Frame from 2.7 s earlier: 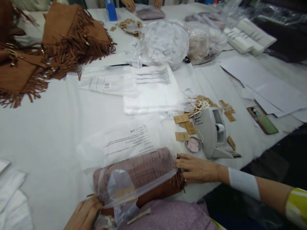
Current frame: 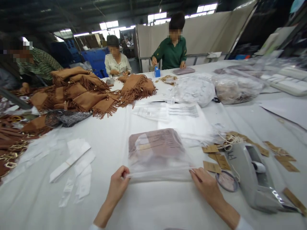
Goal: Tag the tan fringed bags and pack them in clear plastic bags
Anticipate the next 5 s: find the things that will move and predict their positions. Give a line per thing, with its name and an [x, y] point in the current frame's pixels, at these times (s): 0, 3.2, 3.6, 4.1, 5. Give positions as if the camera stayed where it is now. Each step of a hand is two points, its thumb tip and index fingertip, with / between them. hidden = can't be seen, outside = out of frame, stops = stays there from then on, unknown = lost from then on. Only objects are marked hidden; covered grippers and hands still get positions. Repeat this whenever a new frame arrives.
tan fringed bag: [156, 148] [164, 205] [164, 205] [165, 212] [162, 218]
clear printed plastic bag: [157, 155] [154, 197] [162, 206] [161, 208] [159, 207]
left hand: [129, 174]/[128, 175] outside outside [120, 227]/[134, 226] [117, 204]/[118, 218]
right hand: [193, 172]/[190, 171] outside outside outside [204, 205]/[213, 222]

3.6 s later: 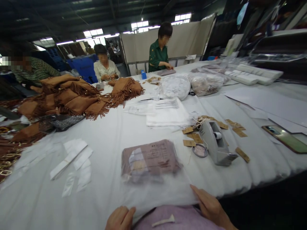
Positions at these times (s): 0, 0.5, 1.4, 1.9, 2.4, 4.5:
tan fringed bag: [150, 160] [150, 162] [147, 165] [147, 171] [150, 171] [142, 171]
clear printed plastic bag: [153, 171] [152, 174] [150, 173] [149, 180] [152, 173] [147, 178]
left hand: [127, 212]/[134, 208] [121, 195]/[132, 190] [117, 177]/[119, 188] [117, 190]/[118, 192] [166, 189]/[169, 177] [164, 194]/[167, 178]
right hand: [199, 198]/[190, 186] [189, 188]/[177, 186] [182, 164]/[189, 175] [179, 167]/[184, 177] [182, 167]/[182, 174] unknown

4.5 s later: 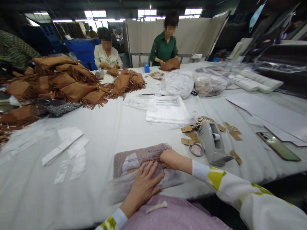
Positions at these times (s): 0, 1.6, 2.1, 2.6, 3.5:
strip of clear tape: hidden [231, 158] [232, 166] [154, 163] [120, 169]

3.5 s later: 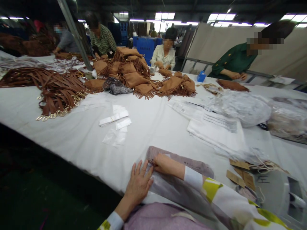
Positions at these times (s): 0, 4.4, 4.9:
tan fringed bag: hidden [177, 132] [184, 140]
left hand: [150, 179]/[153, 167] [170, 134]/[168, 133] [176, 133]/[173, 134]
right hand: [154, 168]/[154, 164] [205, 133]/[203, 132] unknown

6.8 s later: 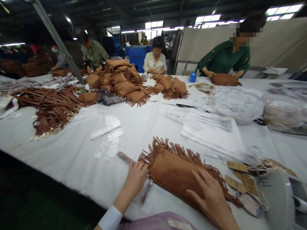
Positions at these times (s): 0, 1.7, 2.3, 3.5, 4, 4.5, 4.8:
brown paper tag with string: hidden [260, 184] [197, 187] [168, 190] [184, 186] [178, 180] [183, 183]
right hand: [188, 190]/[192, 173] [250, 187]/[242, 186] [187, 183]/[188, 189] [165, 188]/[162, 191] [155, 167]/[154, 169] [157, 165]/[156, 170] [154, 167]/[153, 170]

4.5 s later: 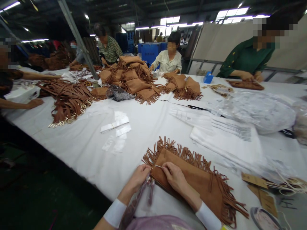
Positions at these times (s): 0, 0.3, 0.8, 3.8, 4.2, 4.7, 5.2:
brown paper tag with string: [185, 185] [190, 189] [190, 189] [166, 163] [162, 162] [152, 161] [133, 145]
left hand: [153, 167]/[152, 171] [153, 166]/[151, 169] [152, 167]/[153, 167] [154, 151]/[155, 152] [163, 167]/[165, 156] [152, 158]/[151, 160] [132, 144]/[131, 145]
right hand: [163, 166]/[162, 171] [160, 168]/[159, 171] [157, 169]/[158, 175] [170, 165]/[169, 160] [163, 166]/[159, 165] [165, 158]/[165, 162] [185, 177]/[184, 175]

